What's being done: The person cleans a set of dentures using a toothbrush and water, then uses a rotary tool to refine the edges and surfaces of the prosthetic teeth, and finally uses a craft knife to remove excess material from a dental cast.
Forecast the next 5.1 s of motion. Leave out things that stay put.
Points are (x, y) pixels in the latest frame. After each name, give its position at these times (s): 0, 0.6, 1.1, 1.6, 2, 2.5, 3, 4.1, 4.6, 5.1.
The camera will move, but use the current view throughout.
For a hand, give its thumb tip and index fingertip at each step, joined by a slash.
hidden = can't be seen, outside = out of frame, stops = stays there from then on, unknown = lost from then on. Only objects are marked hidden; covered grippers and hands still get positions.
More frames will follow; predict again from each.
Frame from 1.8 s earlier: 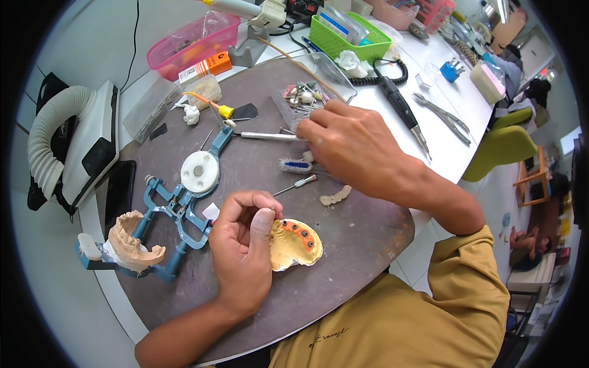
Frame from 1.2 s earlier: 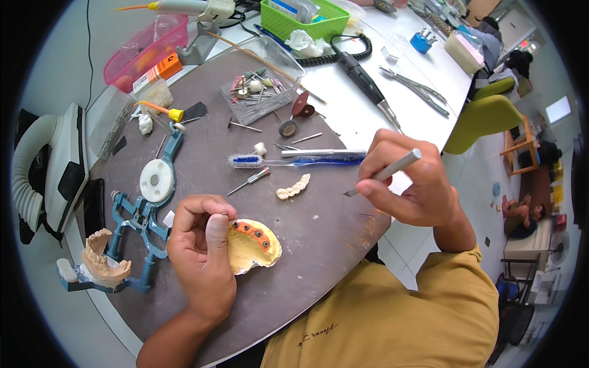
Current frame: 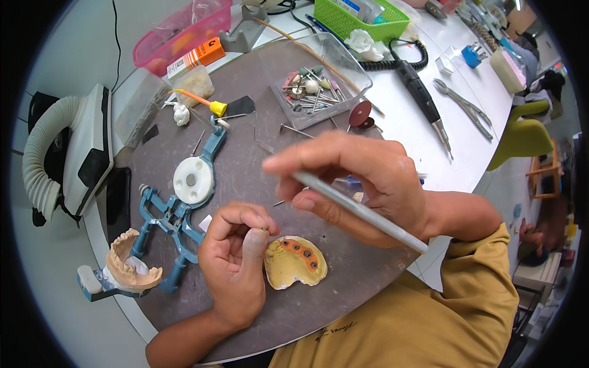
silver craft knife: (345, 201) (379, 198) (377, 201) (368, 170) (350, 145) (327, 144) (356, 245) (377, 188) (384, 212) (343, 150)
left hand: (264, 226)/(261, 223) (265, 233)/(255, 226) (266, 234)/(255, 224) (267, 229)/(266, 226) (267, 228)/(272, 230) (267, 232)/(276, 240) (237, 219)/(247, 218) (267, 234)/(258, 224) (267, 233)/(261, 223) (265, 228)/(266, 223)
right hand: (295, 218)/(271, 165) (290, 233)/(295, 215) (287, 234)/(294, 219) (290, 233)/(290, 215) (290, 227)/(289, 209) (294, 220)/(287, 213) (310, 232)/(302, 221) (287, 234)/(296, 214) (292, 236)/(298, 220) (291, 208)/(295, 197)

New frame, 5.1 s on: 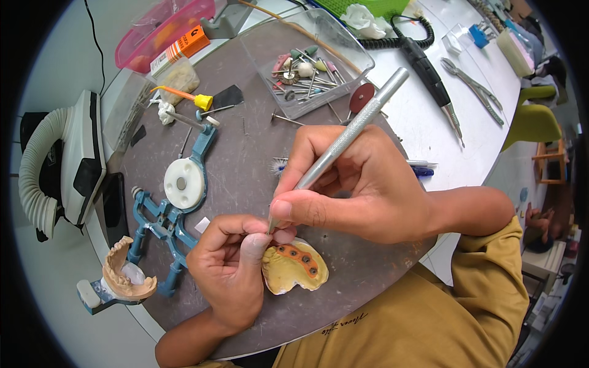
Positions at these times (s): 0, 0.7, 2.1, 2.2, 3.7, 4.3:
silver craft knife: (341, 145) (355, 143) (378, 236) (381, 237) (371, 266) (375, 193)
left hand: (259, 232)/(260, 226) (231, 226)/(236, 219) (261, 231)/(254, 220) stops
right hand: (281, 217)/(287, 201) (283, 208)/(299, 189) (291, 242)/(298, 224) (291, 243)/(298, 224) (301, 241)/(304, 231) (285, 220)/(310, 209)

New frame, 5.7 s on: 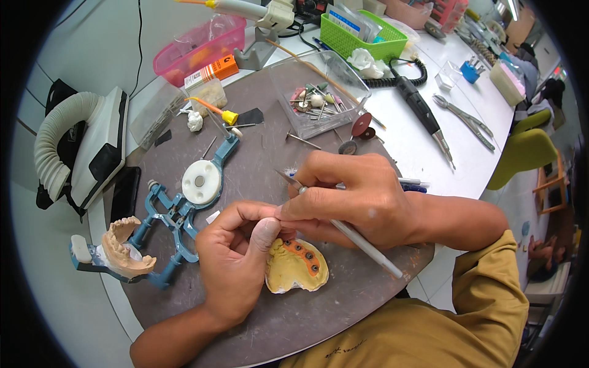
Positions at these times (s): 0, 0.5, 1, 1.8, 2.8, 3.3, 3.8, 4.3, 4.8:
silver craft knife: (343, 227) (349, 223) (379, 193) (373, 202) (363, 165) (359, 167) (360, 164) (370, 179) (353, 164)
left hand: (274, 219)/(280, 216) (281, 211)/(284, 208) (281, 205)/(285, 207) (254, 198)/(264, 199) (262, 202)/(269, 198) (260, 199)/(261, 194) (254, 197)/(258, 193) (256, 198)/(261, 192) (257, 203)/(256, 196)
right hand: (296, 224)/(286, 210) (300, 215)/(301, 207) (315, 181)/(319, 166) (296, 216)/(306, 195) (290, 206)/(302, 199) (279, 206)/(293, 199) (290, 203)/(288, 196) (289, 208)/(294, 198) (282, 202)/(291, 200)

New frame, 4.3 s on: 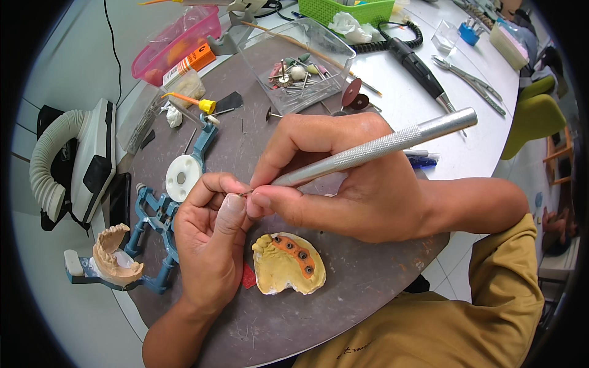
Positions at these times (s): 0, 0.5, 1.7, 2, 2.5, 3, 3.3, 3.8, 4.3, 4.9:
silver craft knife: (361, 154) (338, 137) (364, 213) (361, 214) (335, 115) (350, 100) (296, 96) (294, 147) (306, 129) (306, 126)
yellow dental cast with implants: (288, 263) (288, 263) (288, 263) (288, 263) (288, 263) (288, 263) (288, 263) (288, 263) (294, 265) (261, 257)
tiny metal implant screw: (243, 194) hidden (241, 199) (242, 199) (249, 200) (245, 200) (262, 206) (243, 195) stops
left hand: (234, 191)/(240, 183) (236, 196)/(236, 188) (230, 195)/(233, 187) (233, 198)/(238, 190) (245, 199)/(244, 193) (239, 200)/(244, 193) (253, 207)/(253, 204) (222, 198)/(227, 189) (300, 279)/(281, 218) (268, 276)/(251, 262)
right hand: (264, 200)/(269, 187) (256, 193)/(269, 189) (274, 208)/(274, 192) (273, 209)/(275, 197) (278, 190)/(280, 190) (262, 171)/(272, 165) (288, 162)/(341, 148) (324, 172)/(347, 147) (319, 144)/(346, 123) (295, 254)/(276, 217)

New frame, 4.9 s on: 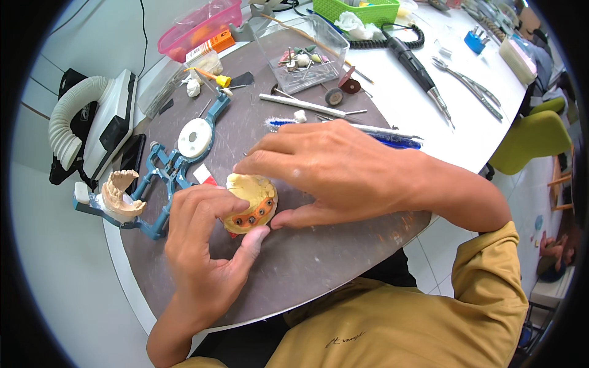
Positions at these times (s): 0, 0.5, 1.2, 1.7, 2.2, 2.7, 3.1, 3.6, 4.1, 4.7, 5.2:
silver craft knife: (308, 106) (308, 106) (308, 106) (308, 106) (308, 106) (308, 106) (308, 106) (313, 108) (354, 146) (360, 165) (367, 175)
tiny metal implant screw: hidden hidden hidden hidden (204, 181) (213, 178) (210, 186) (222, 185) (230, 185) (237, 189) (238, 190)
left hand: (255, 231)/(241, 209) (251, 234)/(254, 223) (257, 248)/(260, 236) (253, 241)/(257, 239) (201, 184)/(197, 177) (209, 179)/(212, 172) (208, 188)/(202, 181) (217, 188)/(213, 178) (222, 188)/(224, 180) (229, 194)/(233, 183) (229, 195)/(235, 184)
right hand: (282, 211)/(269, 173) (273, 220)/(262, 194) (281, 230)/(264, 210) (277, 236)/(266, 212) (342, 89)/(335, 86) (322, 150)/(319, 141) (334, 119)/(335, 113) (351, 114)/(350, 108) (278, 163)/(270, 140) (270, 190)/(254, 180) (274, 194)/(254, 180)

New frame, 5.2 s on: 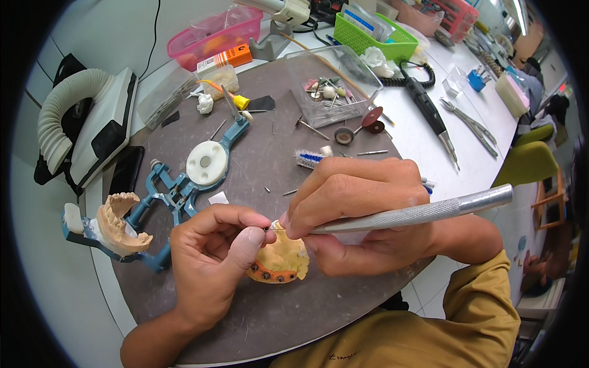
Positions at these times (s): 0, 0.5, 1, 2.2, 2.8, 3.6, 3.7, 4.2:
silver craft knife: (394, 218) (386, 226) (368, 190) (401, 237) (374, 287) (377, 211) (402, 221) (391, 241)
tiny metal implant screw: (266, 229) (268, 231) (267, 231) (244, 219) (239, 217) (259, 224) (258, 228) (263, 226)
left hand: (256, 234)/(262, 222) (259, 236)/(265, 222) (259, 234)/(260, 220) (241, 223)/(231, 209) (233, 220)/(239, 211) (251, 223)/(258, 217) (250, 228)/(256, 220) (255, 229)/(257, 221)
right hand: (311, 237)/(298, 225) (312, 233)/(291, 227) (305, 236)/(288, 221) (349, 244)/(333, 220) (376, 284)/(379, 279) (298, 232)/(287, 200) (307, 238)/(296, 218) (307, 243)/(299, 228)

